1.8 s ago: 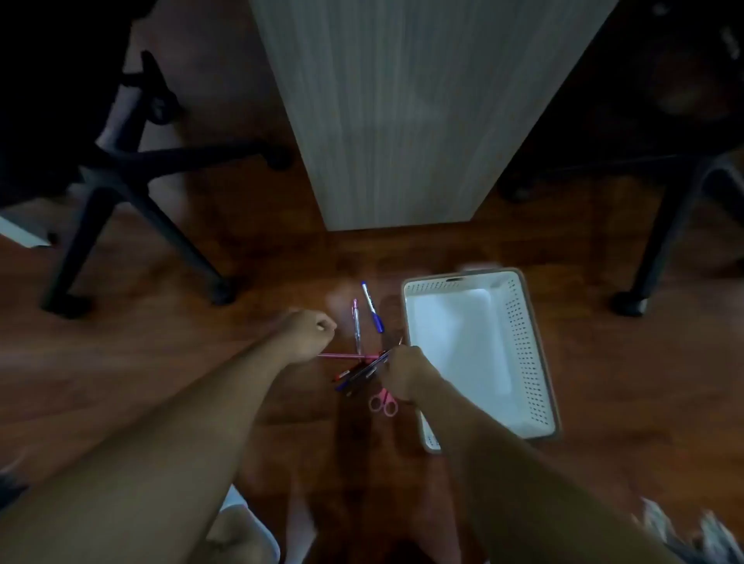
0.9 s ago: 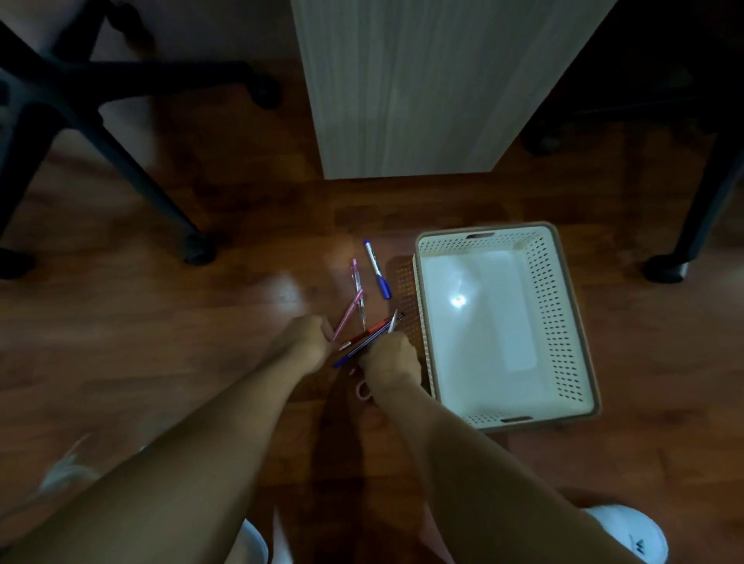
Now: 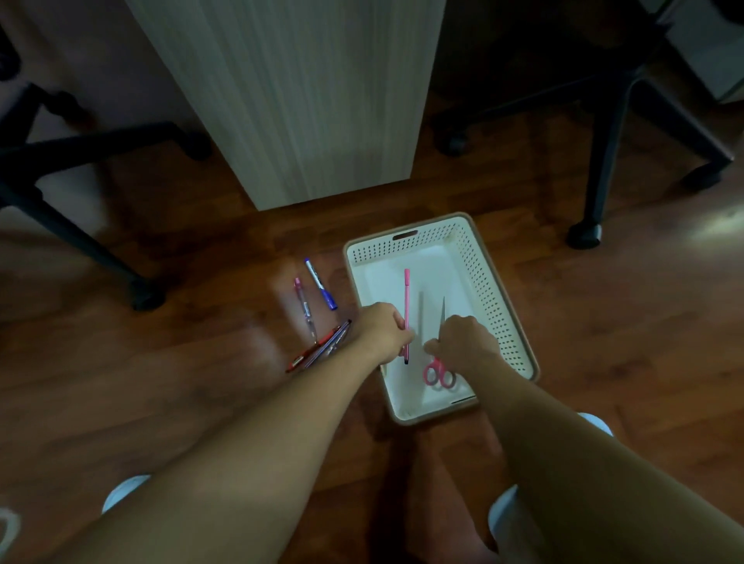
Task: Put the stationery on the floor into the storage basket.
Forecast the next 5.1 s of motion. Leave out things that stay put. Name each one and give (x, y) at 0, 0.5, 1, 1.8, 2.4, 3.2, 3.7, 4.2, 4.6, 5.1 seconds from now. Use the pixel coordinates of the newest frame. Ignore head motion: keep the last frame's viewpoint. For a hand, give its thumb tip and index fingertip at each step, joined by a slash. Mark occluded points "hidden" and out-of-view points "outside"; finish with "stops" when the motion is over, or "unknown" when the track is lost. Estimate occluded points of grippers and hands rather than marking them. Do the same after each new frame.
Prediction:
pink-handled scissors: (441, 352) (431, 349) stops
red pen: (312, 350) (312, 350) (312, 350) (297, 341) (383, 296) (412, 330) stops
clear pen with pink cap: (327, 347) (327, 347) (323, 345) (318, 341) (431, 321) (406, 329) (387, 335) stops
clear pen with pink cap: (306, 307) (306, 307) (306, 307) (306, 307) (306, 307) (306, 307) (307, 308) (301, 315) (340, 283) (393, 307)
thin dark blue pen: (323, 347) (323, 347) (323, 347) (323, 347) (323, 347) (323, 347) (323, 347) (324, 354) (377, 284) (421, 317)
left hand: (409, 334)/(405, 340) (405, 319)/(408, 326) (289, 358)/(291, 355) (293, 367)/(286, 366) (381, 333)/(373, 331) (379, 308)/(390, 317) (302, 300)/(297, 310) (307, 322)/(296, 327) (336, 293)/(327, 289) (388, 294)/(382, 306)
right hand: (435, 346)/(450, 350) (421, 317)/(438, 326) (313, 339)/(323, 349) (302, 358)/(312, 373) (425, 327)/(434, 350) (422, 292)/(423, 304) (315, 317)/(329, 333) (308, 330)/(319, 339) (362, 263)/(378, 282) (425, 298)/(430, 310)

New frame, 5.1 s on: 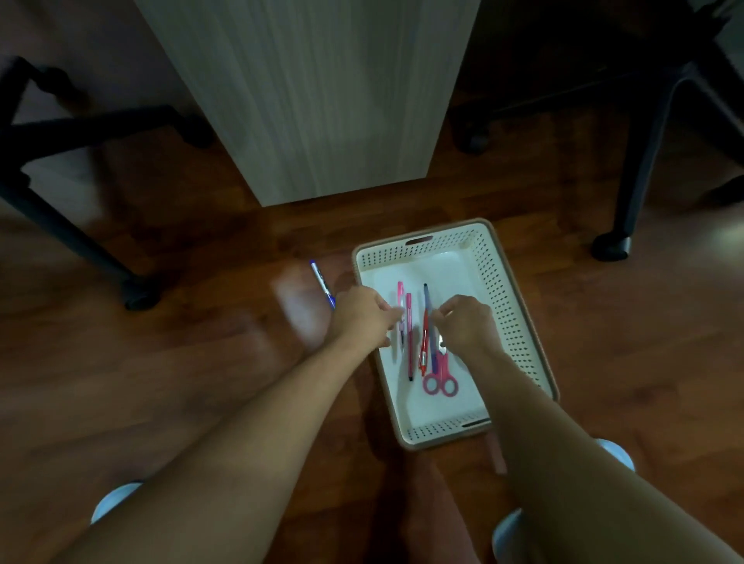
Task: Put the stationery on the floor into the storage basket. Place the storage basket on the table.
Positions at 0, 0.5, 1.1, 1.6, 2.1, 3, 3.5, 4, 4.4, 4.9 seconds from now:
white storage basket: (451, 331) (440, 337) (370, 319) (355, 326) (352, 328) (246, 58) hidden hidden hidden hidden
clear pen with pink cap: (401, 314) (319, 297) stops
thin dark blue pen: (430, 326) (353, 318) stops
white marker with blue cap: (324, 286) (324, 289) (303, 249) (315, 317) stops
left hand: (399, 306)/(392, 319) (334, 303)/(312, 310) (311, 287)/(303, 280) (301, 302)/(299, 302) (284, 316)/(289, 317) outside unknown
right hand: (438, 311)/(443, 323) (496, 304)/(491, 270) (438, 316)/(432, 282) (420, 323)/(413, 292) (422, 301)/(437, 282) outside unknown

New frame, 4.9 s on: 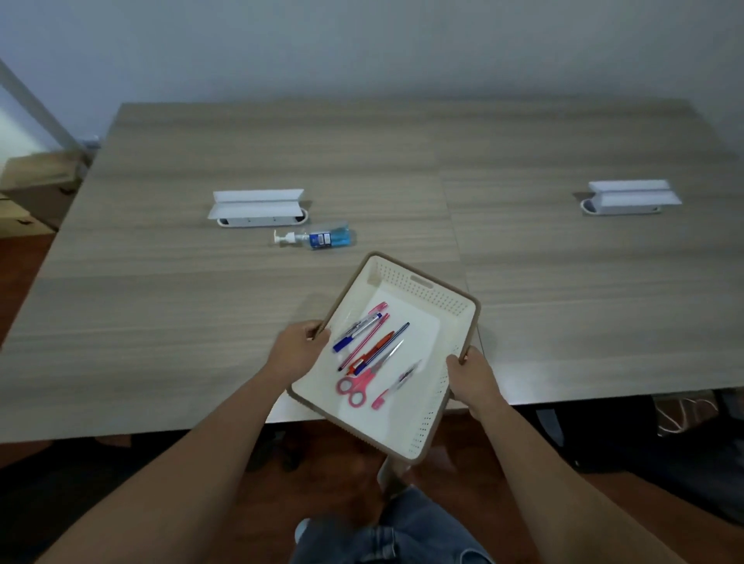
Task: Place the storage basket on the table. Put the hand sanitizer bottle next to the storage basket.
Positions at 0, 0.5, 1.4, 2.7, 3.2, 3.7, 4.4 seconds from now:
white storage basket: (388, 355) (397, 301) (411, 266) (423, 237) (423, 237) (423, 237) (417, 235)
blue hand sanitizer pump bottle: (320, 238) (320, 238) (320, 238) (320, 238) (318, 235) (331, 210) (336, 212)
left hand: (326, 331)/(333, 334) (344, 319)/(325, 312) (345, 263)/(348, 270) (302, 232)/(306, 251) (298, 228)/(300, 229) (336, 203)/(328, 193) (369, 231)/(370, 237)
right hand: (452, 359)/(447, 363) (441, 325)/(453, 326) (478, 276)/(474, 283) (372, 221)/(374, 209) (325, 243)/(324, 217) (350, 213)/(352, 208) (464, 244)/(477, 251)

